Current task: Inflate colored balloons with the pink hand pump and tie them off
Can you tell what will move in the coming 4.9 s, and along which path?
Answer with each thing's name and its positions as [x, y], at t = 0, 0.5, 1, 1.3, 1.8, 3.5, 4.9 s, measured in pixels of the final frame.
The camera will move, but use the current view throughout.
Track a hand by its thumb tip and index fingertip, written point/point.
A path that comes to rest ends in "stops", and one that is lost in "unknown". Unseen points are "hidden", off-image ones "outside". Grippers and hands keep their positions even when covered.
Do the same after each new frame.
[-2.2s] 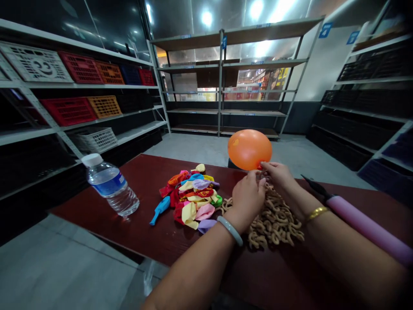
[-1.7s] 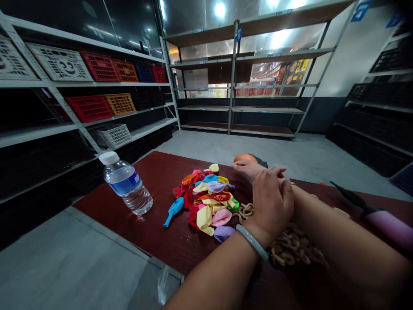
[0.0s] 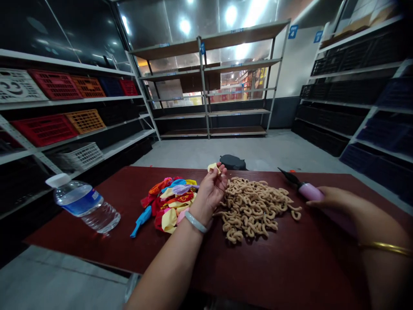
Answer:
pale yellow balloon: [213, 168] [208, 174] [207, 173] [212, 173] [215, 174] [165, 170] [188, 171]
left hand: [218, 170]/[219, 166] [210, 167]/[214, 168] [213, 167]/[214, 169] [220, 168]/[221, 170] [226, 172]/[227, 170] [186, 160]/[195, 176] [213, 168]/[219, 184]

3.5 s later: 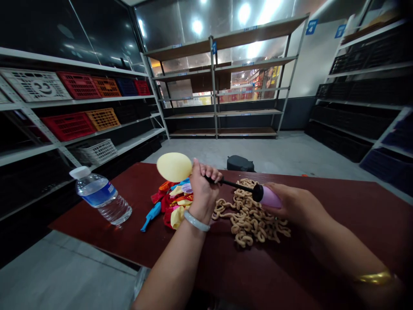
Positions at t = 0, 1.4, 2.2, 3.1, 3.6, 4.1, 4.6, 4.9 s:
pale yellow balloon: [174, 167] [199, 170] [183, 167] [179, 166] [190, 169] [180, 164] [195, 162] [164, 163]
left hand: [197, 158]/[205, 175] [224, 167]/[230, 184] [211, 162]/[216, 178] [212, 161]/[219, 177] [222, 166]/[230, 186] [213, 162]/[219, 179] [229, 166]/[234, 184] [204, 158]/[206, 172]
right hand: [266, 203]/[261, 185] [259, 204]/[260, 185] [264, 203]/[266, 188] [268, 202]/[268, 185] [253, 207]/[253, 192] [261, 208]/[261, 191] [255, 206]/[254, 190] [266, 202]/[268, 185]

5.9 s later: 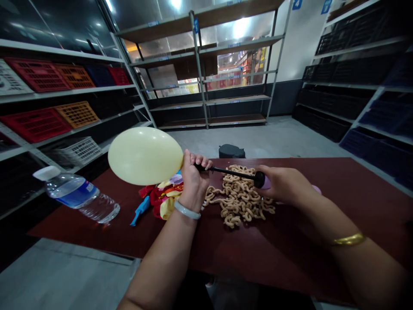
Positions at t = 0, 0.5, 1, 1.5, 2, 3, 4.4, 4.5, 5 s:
pale yellow balloon: [146, 156] [185, 154] [149, 154] [184, 158] [145, 152] [150, 152] [164, 153] [172, 155] [182, 154]
pink hand pump: [270, 182] [261, 188] [270, 184] [263, 189] [267, 185] [265, 186] [272, 188] [269, 189] [261, 192]
left hand: [188, 148]/[193, 162] [221, 158]/[227, 174] [192, 149]/[195, 163] [220, 159]/[225, 174] [189, 147]/[194, 164] [196, 149]/[201, 166] [204, 153]/[207, 168] [212, 155]/[215, 171] [220, 159]/[224, 175]
right hand: [256, 187]/[254, 171] [242, 190]/[243, 177] [257, 191]/[253, 174] [244, 192]/[243, 177] [254, 192]/[250, 175] [252, 193]/[247, 176] [257, 198]/[255, 182] [254, 198]/[253, 182] [243, 196]/[237, 177]

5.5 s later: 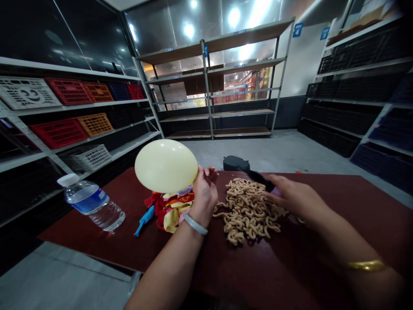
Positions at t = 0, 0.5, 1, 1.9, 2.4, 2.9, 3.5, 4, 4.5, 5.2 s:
pale yellow balloon: [166, 166] [193, 158] [258, 161] [271, 148] [216, 157] [241, 157] [253, 158] [250, 159] [230, 156] [235, 145]
pink hand pump: [284, 195] [337, 203] [335, 212] stops
tan elastic tie: hidden hidden hidden hidden hidden [269, 182] [250, 186] [246, 183] [220, 173] [225, 175]
left hand: [203, 166]/[208, 176] [227, 171]/[228, 190] [265, 202]/[264, 202] [243, 178]/[242, 191] [216, 166]/[216, 172] [225, 169]/[225, 175] [250, 184]/[255, 187] [240, 177]/[241, 184] [233, 175]/[231, 180] [230, 172]/[226, 179]
right hand: [266, 192]/[266, 179] [291, 181]/[295, 178] [248, 194]/[245, 175] [254, 190]/[248, 188] [248, 206]/[243, 200] [283, 170]/[282, 171] [254, 194]/[250, 194] [252, 181]/[253, 180] [219, 172]/[221, 177] unknown

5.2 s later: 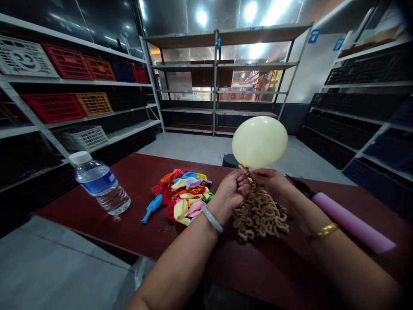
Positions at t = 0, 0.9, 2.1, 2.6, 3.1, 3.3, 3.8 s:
pale yellow balloon: [259, 142] [258, 149] [260, 153] [261, 150] [257, 148] [262, 146] [262, 138]
tan elastic tie: [244, 171] [259, 180] [264, 177] [265, 177] [265, 175] [259, 170] [266, 178]
left hand: [250, 169]/[244, 175] [259, 177]/[261, 186] [264, 177]/[264, 183] [266, 178]/[265, 184] [264, 177]/[265, 183] [258, 172]/[259, 177] [266, 179]/[267, 183]

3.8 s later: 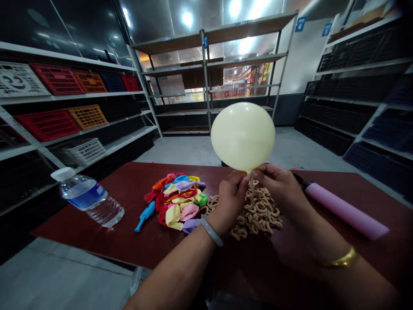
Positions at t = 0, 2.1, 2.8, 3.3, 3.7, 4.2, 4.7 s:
pink hand pump: [338, 207] [338, 207] [331, 200] [327, 196] [262, 182] [267, 187] [266, 188]
lavender balloon: [184, 185] [210, 171] [239, 175] [206, 170] [198, 173] [205, 173] [211, 175]
left hand: [250, 177]/[253, 181] [219, 166]/[226, 169] [247, 178]/[250, 180] [213, 162]/[216, 159] [203, 161]/[207, 162] [212, 161]/[217, 165] [225, 165]/[229, 170]
right hand: [253, 172]/[252, 174] [216, 161]/[216, 161] [247, 171]/[249, 177] [319, 197]/[325, 196] [257, 186]/[259, 169] [258, 191]/[259, 174] [258, 193]/[259, 177]

